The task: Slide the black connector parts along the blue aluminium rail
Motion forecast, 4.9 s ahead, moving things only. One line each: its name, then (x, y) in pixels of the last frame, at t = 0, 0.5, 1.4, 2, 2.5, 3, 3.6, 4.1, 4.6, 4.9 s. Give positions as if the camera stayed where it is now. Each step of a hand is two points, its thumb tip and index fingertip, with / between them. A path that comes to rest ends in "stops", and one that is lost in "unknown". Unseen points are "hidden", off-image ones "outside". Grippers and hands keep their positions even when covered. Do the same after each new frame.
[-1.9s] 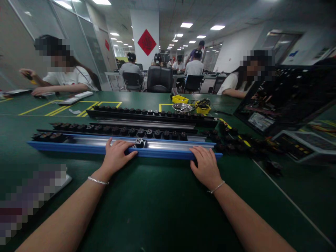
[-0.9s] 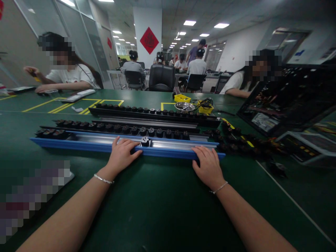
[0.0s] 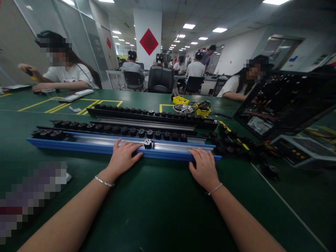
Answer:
black connector part: (148, 144) (149, 144) (154, 144) (155, 144) (157, 144) (160, 145) (162, 145) (163, 145) (166, 145) (167, 144)
right hand: (192, 161)/(189, 150) (173, 159)/(168, 147) (158, 155)/(156, 149) (159, 154)/(158, 150) (161, 155)/(160, 150) (163, 154)/(162, 150) (164, 154)/(164, 150) (165, 153)/(166, 151) (168, 147)/(171, 145) (165, 146)/(169, 141)

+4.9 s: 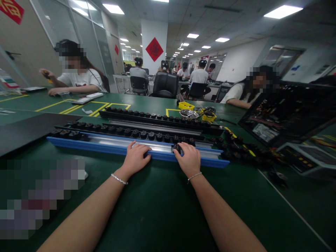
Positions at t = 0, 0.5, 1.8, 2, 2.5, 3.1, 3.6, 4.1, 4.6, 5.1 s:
black connector part: (177, 148) (180, 149) (183, 150) (185, 150) (186, 150) (188, 150) (189, 150) (190, 150) stops
right hand: (175, 150)/(178, 144) (178, 150)/(180, 145) (181, 150)/(183, 146) (182, 150)/(184, 146) (184, 150)/(186, 146) (186, 150)/(188, 146) (187, 150)/(189, 147) (187, 151)/(189, 146) (190, 151)/(190, 146) (192, 151)/(192, 146)

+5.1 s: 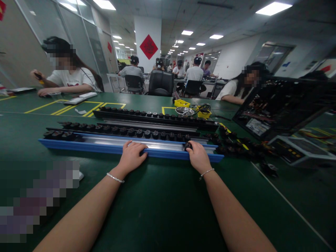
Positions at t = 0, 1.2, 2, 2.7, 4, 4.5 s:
black connector part: (188, 146) (193, 146) (195, 147) (199, 147) (203, 148) (204, 148)
right hand: (188, 148)/(188, 142) (192, 148)/(191, 142) (195, 148)/(195, 143) (199, 148)/(197, 143) (203, 149)/(202, 144) (205, 149)/(203, 144)

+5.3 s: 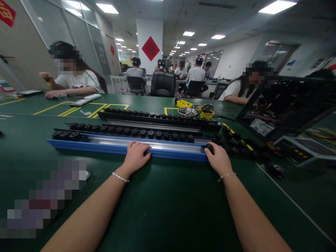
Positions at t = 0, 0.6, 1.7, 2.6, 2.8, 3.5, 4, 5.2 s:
black connector part: (209, 148) (209, 148) (213, 147) (217, 148) (217, 148) (220, 148) (221, 148) (236, 148)
right hand: (206, 149)/(208, 143) (207, 148)/(208, 142) (210, 148)/(212, 142) (215, 149)/(217, 143) (215, 149)/(218, 143) (218, 149)/(221, 143) (219, 149)/(221, 143) (235, 151)/(239, 144)

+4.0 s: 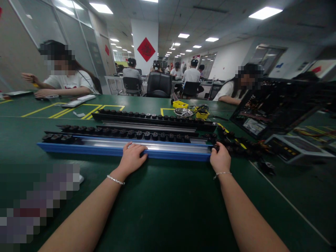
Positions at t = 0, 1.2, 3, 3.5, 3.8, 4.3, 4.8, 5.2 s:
black connector part: (216, 148) (230, 147) hidden hidden hidden hidden hidden hidden
black connector part: (66, 139) (66, 139) hidden (68, 138) (70, 138) (73, 138) (78, 138) (80, 139)
right hand: (214, 149)/(216, 143) (230, 150)/(233, 143) (194, 148)/(191, 142) stops

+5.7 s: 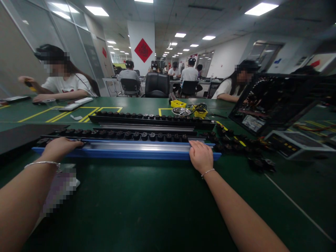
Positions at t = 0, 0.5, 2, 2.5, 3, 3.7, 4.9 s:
black connector part: (78, 142) (80, 143) (89, 142) (92, 142) (95, 143) (98, 144) (102, 144)
left hand: (84, 143)/(73, 147) (86, 143)/(75, 147) (96, 143)/(86, 148) (97, 143)/(87, 147) (101, 143)/(92, 147) (104, 143)/(94, 147) (108, 144)/(99, 149)

